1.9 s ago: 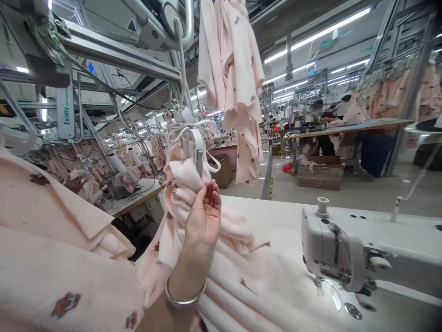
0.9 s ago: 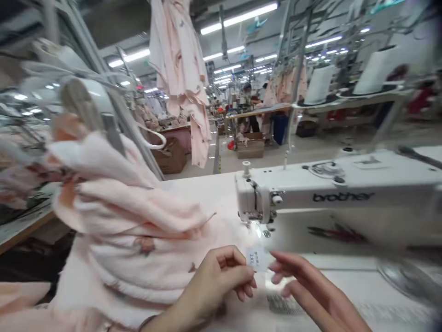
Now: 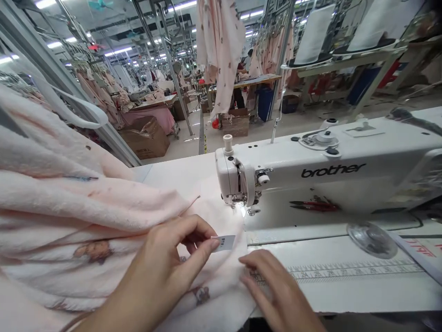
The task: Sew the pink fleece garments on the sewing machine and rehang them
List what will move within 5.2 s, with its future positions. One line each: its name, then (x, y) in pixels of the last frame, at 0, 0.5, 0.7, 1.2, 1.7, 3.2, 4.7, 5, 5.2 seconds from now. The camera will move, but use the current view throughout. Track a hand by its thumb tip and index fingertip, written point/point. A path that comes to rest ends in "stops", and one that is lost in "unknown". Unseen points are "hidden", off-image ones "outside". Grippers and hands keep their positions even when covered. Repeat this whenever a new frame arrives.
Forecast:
pink fleece garment: (104, 226) (132, 219) (138, 213) (154, 219) (153, 219) (149, 219) (149, 219) (142, 212) (143, 212)
small white label: (224, 243) (232, 234) (235, 232) (239, 228) (239, 228) (241, 230) (238, 227) (232, 216) (232, 217)
left hand: (225, 243)/(220, 253) (222, 216)/(224, 219) (223, 213)/(223, 214) (237, 226)/(234, 229) (235, 225)/(232, 230) (235, 272)/(242, 237) (231, 265)/(239, 233) (225, 251)/(232, 223) (225, 252)/(234, 222)
right hand: (247, 270)/(240, 262) (249, 253)/(248, 263) (243, 251)/(247, 254) (247, 253)/(246, 234) (247, 257)/(247, 233) (248, 255)/(246, 234) (256, 204)/(246, 203) unknown

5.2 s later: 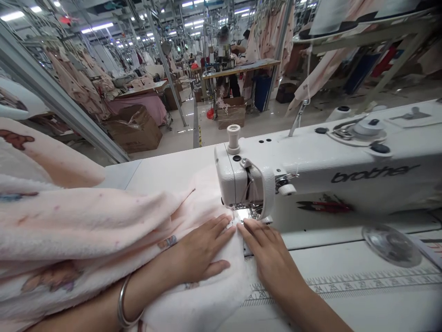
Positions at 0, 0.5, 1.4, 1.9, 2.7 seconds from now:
left hand: (226, 267)/(235, 230) (227, 261)/(234, 226) (226, 260)/(234, 227) (227, 260)/(233, 227) (227, 248)/(233, 218)
right hand: (264, 246)/(240, 226) (261, 242)/(238, 223) (260, 241)/(238, 223) (261, 240)/(239, 222) (257, 252)/(239, 232)

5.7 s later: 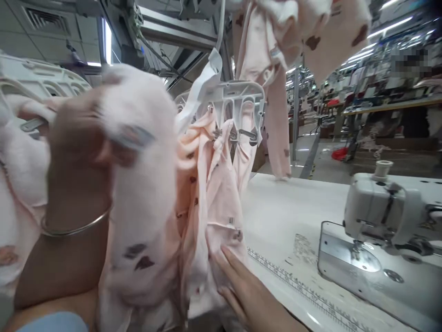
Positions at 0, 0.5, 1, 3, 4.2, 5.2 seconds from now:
pink fleece garment: (169, 203) outside (244, 208) (248, 182) (258, 193) (271, 210)
small white label: hidden hidden hidden (389, 261) (359, 242) (357, 256)

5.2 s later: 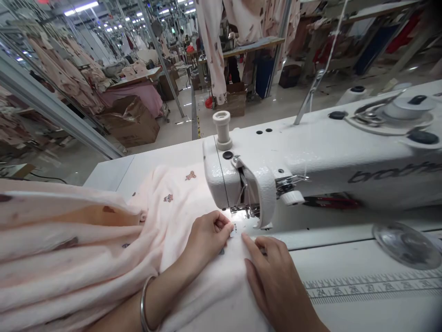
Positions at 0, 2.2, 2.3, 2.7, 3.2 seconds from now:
pink fleece garment: (138, 249) (132, 239) stops
small white label: (235, 228) (232, 220) (231, 220) stops
left hand: (231, 226)/(227, 236) (221, 259)/(233, 232) (220, 257)/(231, 232) (219, 252)/(229, 228) (219, 250)/(229, 228)

